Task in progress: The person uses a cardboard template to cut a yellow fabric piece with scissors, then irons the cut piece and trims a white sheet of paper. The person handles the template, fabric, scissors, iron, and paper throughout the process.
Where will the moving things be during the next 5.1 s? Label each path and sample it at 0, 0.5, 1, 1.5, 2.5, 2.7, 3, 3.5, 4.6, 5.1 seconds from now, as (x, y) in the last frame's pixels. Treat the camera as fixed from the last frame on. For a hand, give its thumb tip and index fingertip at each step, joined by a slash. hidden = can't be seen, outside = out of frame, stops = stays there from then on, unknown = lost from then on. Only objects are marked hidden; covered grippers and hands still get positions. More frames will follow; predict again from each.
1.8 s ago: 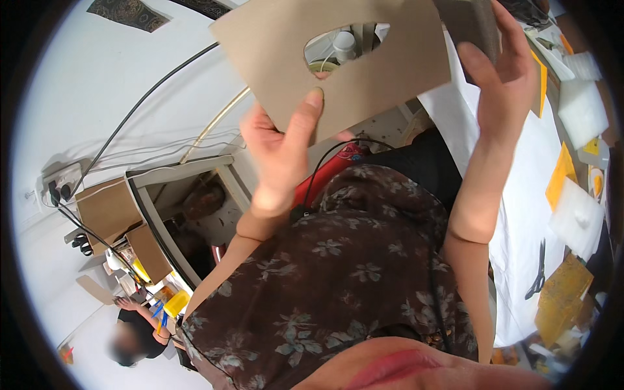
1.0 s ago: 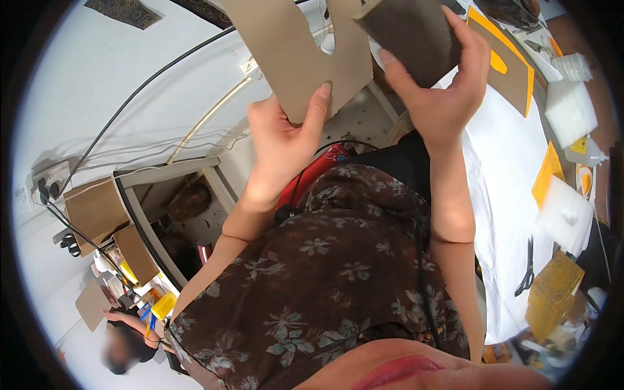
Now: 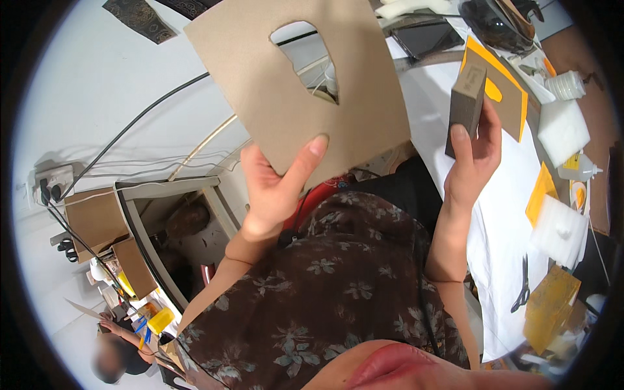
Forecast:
brown cardboard template with elongated cutout: (307, 83) (318, 77) (514, 153) (551, 191) (553, 156) (555, 131) (558, 120) (585, 89) (505, 15) (499, 20)
dark sanding block: (466, 109) (500, 170) (540, 280) (544, 279) (552, 276) stops
white foam sheet: (559, 232) (559, 232) (559, 232) (559, 220) (581, 238) stops
roll of yellow fabric: hidden outside outside outside outside outside outside (544, 354) (551, 165) (555, 157)
left hand: (317, 143)/(316, 137) (293, 124)/(297, 110) (502, 178)/(493, 181) (516, 211)/(550, 201) (533, 173)/(551, 169) (536, 144)/(556, 143) (538, 136)/(561, 135) (575, 119)/(588, 98) (504, 58)/(510, 22) (497, 59)/(501, 27)
right hand: (450, 124)/(480, 97) (487, 184)/(512, 159) (536, 276)/(544, 291) (564, 238)/(565, 242) outside outside outside outside (545, 168)/(562, 160) (570, 146)/(570, 140)

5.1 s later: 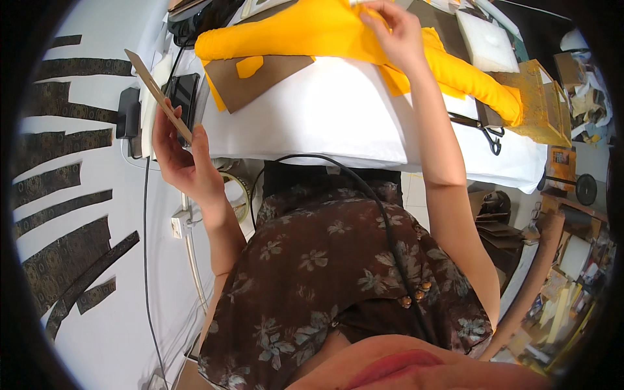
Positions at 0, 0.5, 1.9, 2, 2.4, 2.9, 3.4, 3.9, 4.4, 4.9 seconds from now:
brown cardboard template with elongated cutout: (158, 96) (278, 105) (328, 118) (329, 119) (332, 123) stops
roll of yellow fabric: (366, 39) (403, 61) stops
left hand: (192, 127)/(161, 107) (304, 138)/(298, 100) (281, 137)/(278, 114) (278, 136)/(280, 115) (231, 141)/(233, 128) (288, 153)/(273, 126) (289, 155)/(282, 134) (282, 160)/(279, 137) (282, 161)/(275, 144) (330, 171)/(335, 165)
right hand: (361, 17)/(357, 8) (361, 94)/(352, 78) (358, 161)/(375, 137) (359, 161)/(376, 137) (432, 152)/(442, 141) (380, 164)/(386, 150) (373, 161)/(383, 145) (372, 162)/(384, 144) (450, 144)/(452, 135) (499, 150)/(496, 133)

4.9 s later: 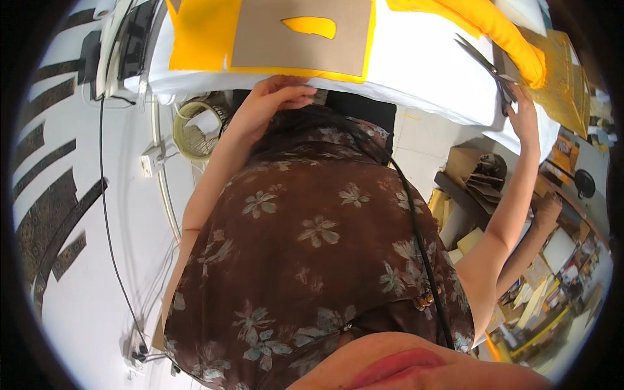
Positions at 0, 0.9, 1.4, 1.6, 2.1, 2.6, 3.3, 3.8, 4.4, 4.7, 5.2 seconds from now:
black tailor scissors: (493, 73) (477, 42) (446, 21) (436, 16) (433, 15) (415, 5) (404, 0) outside outside outside outside
left hand: (298, 87)/(308, 82) (306, 67)/(311, 69) (306, 69)/(309, 71) (306, 69)/(309, 72) (305, 68)/(309, 72) (306, 69)/(309, 73) (309, 68)/(311, 73) stops
right hand: (511, 105)/(511, 86) (484, 83)/(488, 74) (469, 50)/(464, 43) (459, 40)/(454, 34) (458, 42)/(452, 34) (443, 33)/(437, 25) (440, 31)/(431, 21) (424, 21)/(420, 16) (406, 14)/(406, 11) stops

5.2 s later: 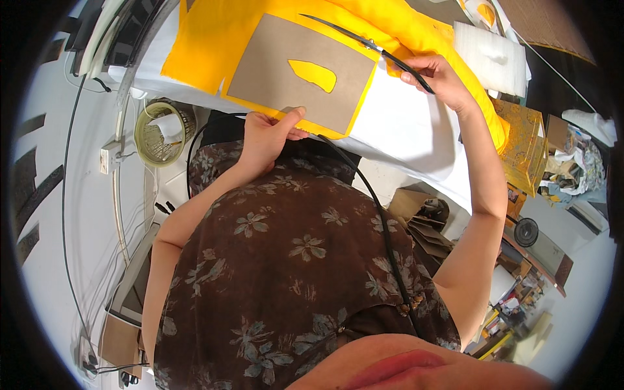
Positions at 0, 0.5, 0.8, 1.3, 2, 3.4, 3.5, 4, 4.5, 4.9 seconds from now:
brown cardboard template with elongated cutout: (303, 75) (304, 75) (304, 75) (304, 75) (304, 76) (305, 76) (308, 76) (361, 63) stops
black tailor scissors: (373, 47) (355, 37) (355, 37) (356, 37) (360, 42) (341, 32) (351, 32) (309, 119) (261, 151) (261, 125)
left hand: (301, 109)/(302, 111) (302, 110)/(304, 115) (303, 110)/(304, 116) (303, 111)/(305, 115) (303, 110)/(305, 114) (305, 112)/(307, 116) (307, 113)/(310, 118) (217, 71)/(227, 83) (237, 53)/(240, 60) (246, 44)/(248, 52)
right hand: (397, 79)/(395, 72) (380, 68)/(378, 61) (381, 68)/(378, 63) (382, 69)/(378, 62) (386, 72)/(378, 66) (369, 63)/(364, 56) (379, 67)/(378, 60) (320, 175)/(314, 169) (272, 191)/(260, 193) (257, 163)/(242, 165)

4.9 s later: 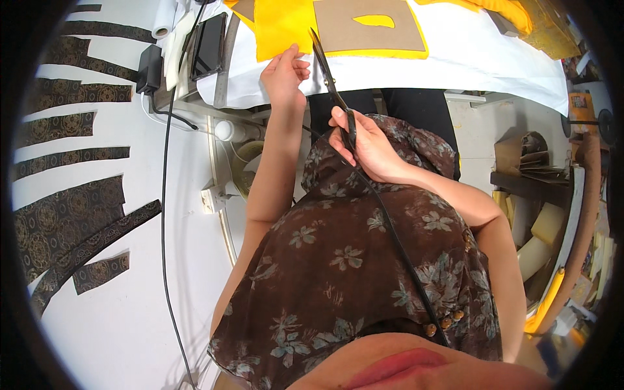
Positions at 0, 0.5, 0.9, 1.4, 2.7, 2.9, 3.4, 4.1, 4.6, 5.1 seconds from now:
black tailor scissors: (331, 82) (326, 75) (325, 74) (325, 61) (335, 33) (335, 33) (340, 26) (401, 11) outside outside
left hand: (294, 47)/(299, 53) (297, 47)/(302, 54) (296, 48)/(302, 54) (300, 51)/(305, 57) (311, 49)/(317, 56) (312, 49)/(318, 57) (318, 48)/(322, 56) (285, 14)/(293, 17) outside (254, 8)/outside
right hand: (338, 109)/(330, 128) (322, 100)/(327, 122) (322, 102)/(329, 121) (323, 85)/(325, 105) (335, 55)/(339, 76) (335, 55)/(339, 75) (340, 46)/(341, 64) (424, 66)/(421, 55) (443, 33)/(431, 17) (441, 34)/(429, 21)

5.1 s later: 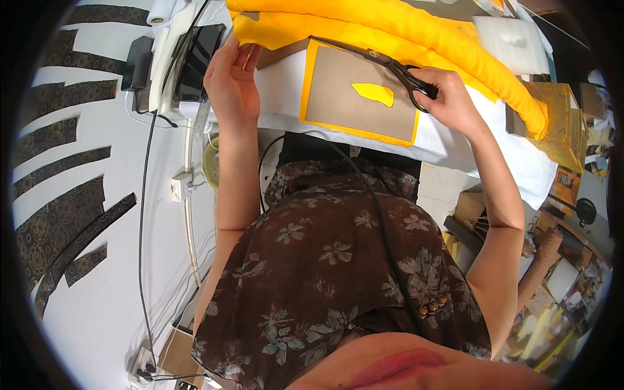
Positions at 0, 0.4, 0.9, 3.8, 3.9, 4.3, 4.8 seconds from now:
brown cardboard template with elongated cutout: (363, 95) (363, 95) (363, 95) (363, 95) (363, 95) (335, 55) (355, 49)
roll of yellow fabric: (400, 22) (428, 34) (432, 51) (537, 273) stops
black tailor scissors: (376, 57) (449, 103) (419, 41) (419, 41) (419, 41) (430, 46) (470, 46)
left hand: (223, 46)/(237, 34) (310, 15)/outside (351, 23)/(384, 1) unknown
right hand: (417, 95)/(411, 76) (466, 136)/(464, 113) (476, 91)/(480, 59) (577, 207)/(577, 212) (443, 54)/(445, 41) (440, 64)/(445, 54) (456, 57)/(462, 46)

